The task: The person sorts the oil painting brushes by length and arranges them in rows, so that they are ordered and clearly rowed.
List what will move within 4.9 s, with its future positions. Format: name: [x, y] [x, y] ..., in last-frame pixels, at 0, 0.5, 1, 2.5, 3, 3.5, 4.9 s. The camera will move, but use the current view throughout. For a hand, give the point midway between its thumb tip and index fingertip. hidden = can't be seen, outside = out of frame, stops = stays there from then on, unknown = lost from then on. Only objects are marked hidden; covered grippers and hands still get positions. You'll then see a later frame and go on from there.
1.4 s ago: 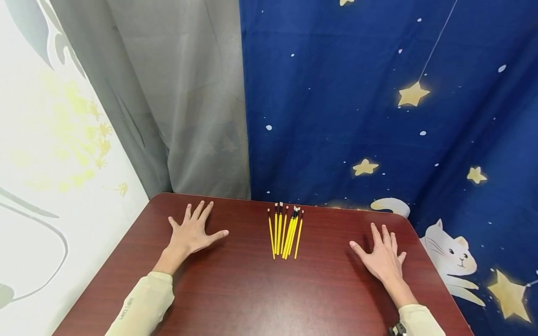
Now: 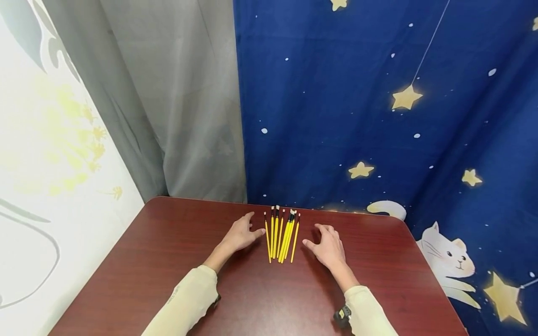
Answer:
thin yellow paintbrush: [267, 237] [267, 236] [268, 237] [264, 236] [278, 224] [296, 228] [309, 232]
thin yellow paintbrush: [296, 238] [295, 237] [296, 237] [298, 238] [307, 235] [311, 231] [315, 233]
left hand: [253, 221] [261, 225] [261, 227] [260, 233] [271, 225] [291, 225] [308, 229]
right hand: [306, 234] [293, 237] [292, 239] [294, 243] [303, 239] [309, 237] [316, 239]

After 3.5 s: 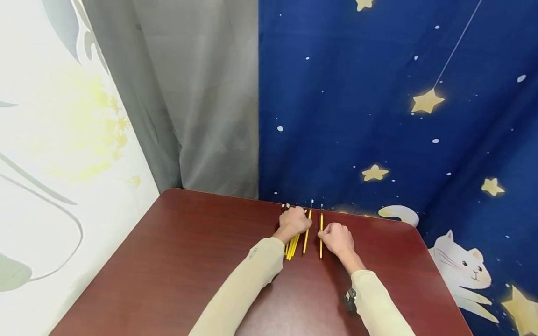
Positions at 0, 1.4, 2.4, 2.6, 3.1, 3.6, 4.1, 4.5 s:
thin yellow paintbrush: [308, 227] [322, 232] [328, 231] stops
left hand: [301, 224] [317, 229] [317, 225] [311, 220] [288, 215] [285, 223] stops
right hand: [318, 237] [326, 239] [329, 238] [324, 234] [313, 231] [302, 235] stops

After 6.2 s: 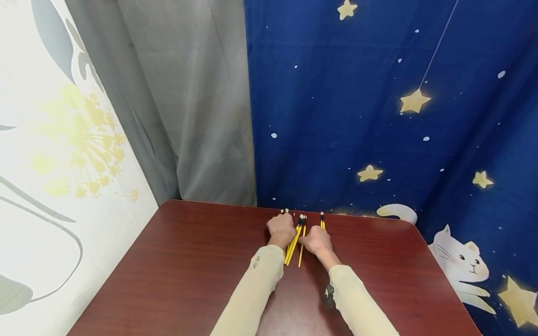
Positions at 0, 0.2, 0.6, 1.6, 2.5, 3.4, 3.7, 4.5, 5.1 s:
thin yellow paintbrush: [291, 238] [292, 238] [291, 232] [315, 232] [319, 234] [321, 233] [323, 232] [317, 226] [317, 226]
thin yellow paintbrush: [303, 242] [305, 241] [314, 233] [330, 234] [328, 234] [327, 233] [328, 233] [323, 229] [323, 229]
left hand: [287, 230] [287, 230] [288, 227] [308, 228] [313, 232] [314, 231] [314, 230] [303, 216] [277, 213]
right hand: [299, 242] [301, 242] [312, 234] [327, 237] [325, 238] [324, 239] [325, 238] [326, 227] [313, 227]

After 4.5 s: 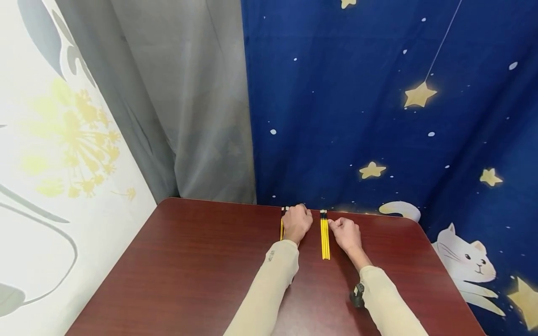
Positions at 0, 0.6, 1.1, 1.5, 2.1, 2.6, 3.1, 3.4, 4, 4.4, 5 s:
wide yellow paintbrush: [284, 235] [284, 235] [284, 235] [281, 234] [282, 233] [282, 233] [281, 232] [282, 232] [288, 230] [293, 234] [293, 263]
wide yellow paintbrush: [295, 239] [295, 239] [295, 239] [295, 238] [294, 237] [293, 237] [293, 237] [292, 235] [297, 232] [303, 240] [302, 266]
left hand: [303, 215] [277, 211] [273, 215] [285, 222] [281, 229] [280, 229] [280, 228] [280, 227] [284, 226] [289, 229] [289, 257]
right hand: [327, 226] [313, 226] [297, 229] [294, 231] [291, 234] [290, 236] [290, 236] [289, 234] [295, 231] [300, 236] [299, 263]

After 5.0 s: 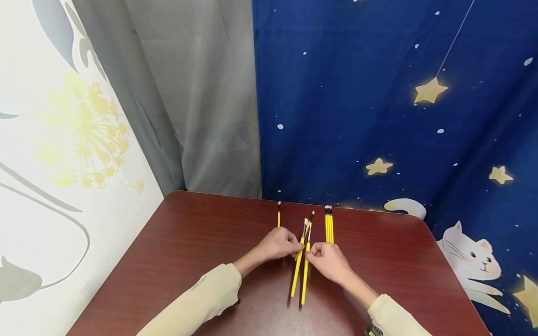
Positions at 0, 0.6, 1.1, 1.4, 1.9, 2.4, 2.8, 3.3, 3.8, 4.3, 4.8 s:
wide yellow paintbrush: [299, 258] [290, 292] [292, 302] [294, 304] stops
wide yellow paintbrush: [307, 261] [307, 292] [305, 302] [304, 304] stops
left hand: [294, 252] [282, 284] [287, 298] [287, 300] [288, 303] [289, 305] [287, 301] [283, 268] [270, 234] [270, 227] [275, 227]
right hand: [305, 258] [304, 287] [302, 299] [301, 305] [300, 307] [297, 310] [296, 306] [302, 272] [302, 254] [299, 243] [298, 234]

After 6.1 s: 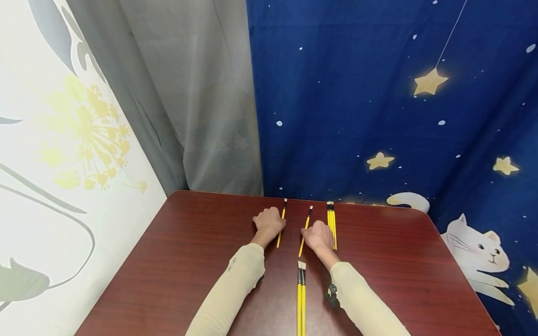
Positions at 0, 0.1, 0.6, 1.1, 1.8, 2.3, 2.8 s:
medium yellow paintbrush: [305, 231] [305, 231] [301, 230] [288, 223] [283, 222] stops
right hand: [300, 234] [301, 234] [296, 233] [286, 227] [281, 224] stops

